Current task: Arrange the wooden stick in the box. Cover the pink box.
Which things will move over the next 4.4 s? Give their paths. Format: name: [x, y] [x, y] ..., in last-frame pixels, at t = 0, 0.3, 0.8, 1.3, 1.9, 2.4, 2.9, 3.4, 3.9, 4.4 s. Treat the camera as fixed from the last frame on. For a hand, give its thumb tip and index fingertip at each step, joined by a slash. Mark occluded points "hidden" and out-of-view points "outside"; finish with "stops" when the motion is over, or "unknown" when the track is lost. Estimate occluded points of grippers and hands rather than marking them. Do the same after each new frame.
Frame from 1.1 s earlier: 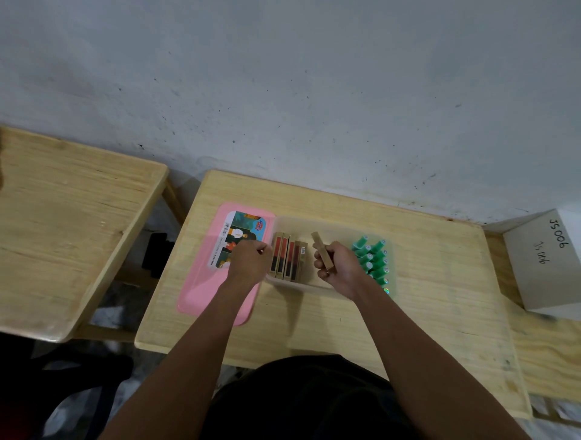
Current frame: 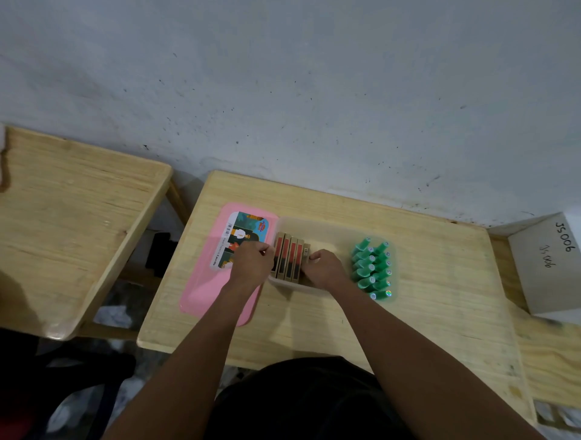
wooden stick: [305, 263] [307, 263] [321, 262] [303, 263] [303, 264] [303, 264] hidden hidden hidden hidden
pink lid with picture label: [228, 262] [228, 262] [228, 262] [228, 262] [236, 265] [234, 222] [307, 224] [339, 261] [337, 261] [332, 258]
left hand: [269, 246]/[271, 254] [269, 246]/[270, 252] [269, 246]/[266, 257] [270, 246]/[271, 253] [226, 267]/[201, 261] [220, 203]/[217, 219] [276, 228]/[274, 223] [270, 246]/[264, 249] [278, 251]/[268, 256] [282, 254]/[278, 228]
right hand: [301, 261]/[307, 262] [302, 264]/[307, 271] [322, 261]/[315, 263] [305, 259]/[305, 268] [282, 286]/[283, 284] [297, 248]/[291, 253] [353, 236]/[350, 237] [385, 236]/[396, 230] [382, 243]/[393, 234] [380, 249]/[381, 238]

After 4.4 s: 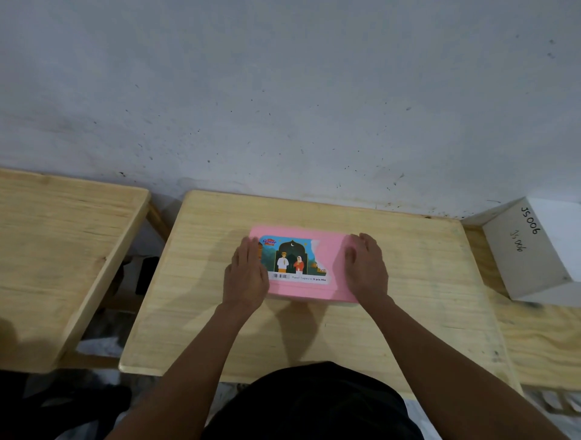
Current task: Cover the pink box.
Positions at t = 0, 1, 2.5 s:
pink lid with picture label: [307, 263] [309, 263] [335, 209]
clear plastic box: [307, 285] [311, 275] [339, 213]
left hand: [259, 264]/[253, 239] [278, 253]/[266, 232] [288, 198]/[289, 209]
right hand: [354, 249]/[354, 239] [351, 253]/[360, 236] [383, 212]/[379, 213]

